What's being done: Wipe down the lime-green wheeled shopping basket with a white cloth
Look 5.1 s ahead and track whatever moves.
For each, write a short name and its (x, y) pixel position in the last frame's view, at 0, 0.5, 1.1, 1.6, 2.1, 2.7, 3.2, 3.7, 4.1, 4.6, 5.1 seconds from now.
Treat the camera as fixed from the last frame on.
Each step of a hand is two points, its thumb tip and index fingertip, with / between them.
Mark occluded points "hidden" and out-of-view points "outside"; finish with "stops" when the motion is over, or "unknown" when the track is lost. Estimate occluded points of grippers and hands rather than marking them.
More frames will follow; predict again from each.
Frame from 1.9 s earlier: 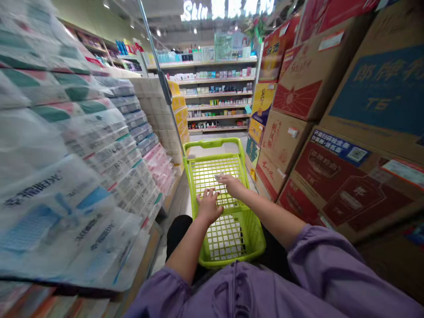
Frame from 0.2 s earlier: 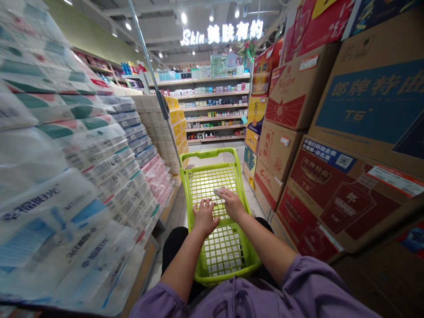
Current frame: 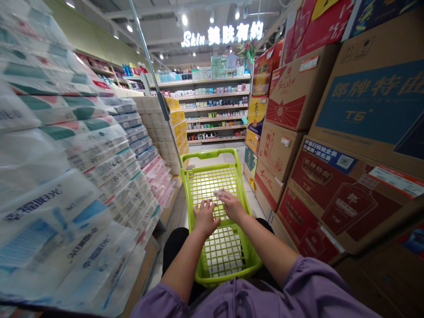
right hand: (227, 203)/(215, 195) (226, 203)/(214, 196) (226, 204)/(214, 195) (226, 204)/(215, 197) (230, 200)/(222, 191) (224, 200)/(220, 204) (228, 199)/(224, 186) (224, 206)/(213, 200) (224, 206)/(214, 202) (229, 201)/(220, 192) (228, 201)/(222, 192)

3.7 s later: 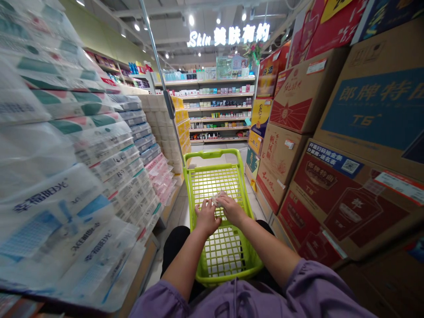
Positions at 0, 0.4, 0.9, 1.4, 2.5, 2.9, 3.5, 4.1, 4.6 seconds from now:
small white cloth: (217, 200) (219, 199) (226, 193) (227, 195) (228, 196) (221, 200) (226, 196) (218, 202) (226, 196)
right hand: (225, 206)/(215, 200) (225, 206)/(216, 202) (231, 201)/(223, 192) (230, 201)/(224, 192) (228, 201)/(222, 193) (222, 206)/(218, 196) (227, 202)/(221, 194) (225, 207)/(216, 200) (228, 202)/(222, 193)

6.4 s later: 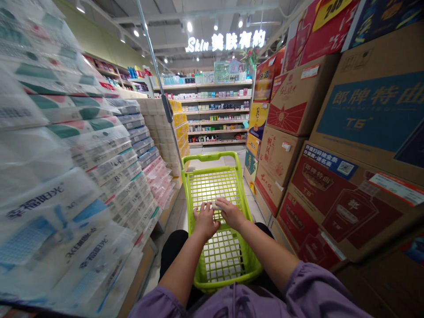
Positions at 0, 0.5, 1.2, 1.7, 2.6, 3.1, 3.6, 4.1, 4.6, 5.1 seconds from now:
small white cloth: (217, 205) (221, 204) (221, 208) (222, 209) (221, 210) (225, 208) (228, 205) (217, 216) (228, 205) (228, 201)
right hand: (224, 210)/(214, 203) (225, 209)/(217, 202) (225, 215)/(217, 211) (224, 214)/(218, 206) (225, 216)/(216, 211) (228, 214)/(221, 208) (229, 214)/(223, 207) (223, 221)/(214, 211) (229, 213)/(222, 206) (232, 208)/(223, 196)

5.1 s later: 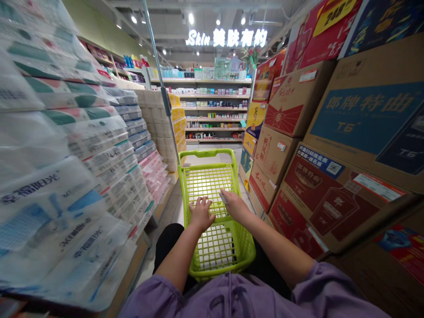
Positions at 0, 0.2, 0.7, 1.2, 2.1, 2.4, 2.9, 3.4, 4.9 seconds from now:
small white cloth: (223, 195) (220, 199) (219, 201) (220, 200) (216, 204) (219, 201) (214, 206) (216, 203) (212, 207)
right hand: (227, 203)/(219, 191) (221, 205)/(217, 193) (225, 208)/(214, 198) (221, 206)/(215, 197) (220, 209)/(212, 206) (222, 206)/(214, 203) (219, 212)/(210, 209) (218, 210)/(212, 210) (218, 212)/(208, 210)

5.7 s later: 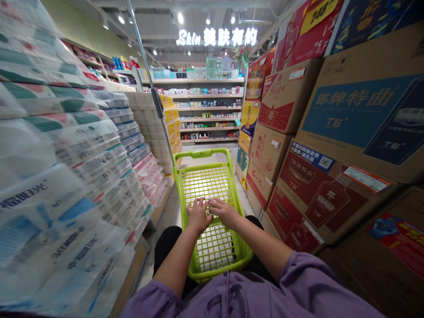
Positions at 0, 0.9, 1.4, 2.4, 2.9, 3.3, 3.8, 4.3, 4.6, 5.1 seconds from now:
small white cloth: (210, 205) (217, 198) (216, 199) (217, 200) (220, 194) (219, 196) (209, 202) (224, 195) (222, 194) (219, 195)
right hand: (215, 212)/(209, 211) (219, 205)/(213, 203) (218, 205)/(213, 206) (220, 208)/(213, 202) (222, 205)/(213, 200) (221, 206)/(213, 201) (216, 210)/(206, 205) (223, 204)/(216, 199) (224, 203)/(216, 193) (222, 205)/(216, 196)

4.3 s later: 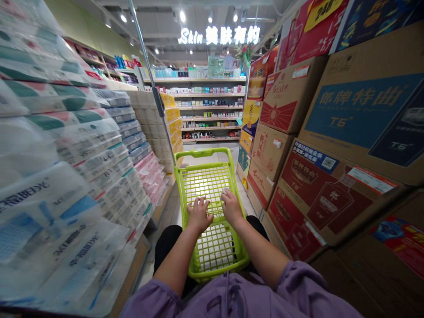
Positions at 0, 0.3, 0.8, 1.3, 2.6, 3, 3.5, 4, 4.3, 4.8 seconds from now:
small white cloth: (224, 194) (223, 194) (220, 195) (221, 193) (219, 204) (214, 206) (216, 200) (212, 188) (215, 184) (208, 183)
right hand: (224, 204)/(216, 198) (224, 203)/(217, 193) (223, 204)/(216, 196) (224, 204)/(216, 195) (220, 206)/(215, 206) (217, 209)/(212, 210) (219, 206)/(212, 200) (216, 197)/(208, 190) (217, 190)/(210, 183) (213, 194)/(207, 181)

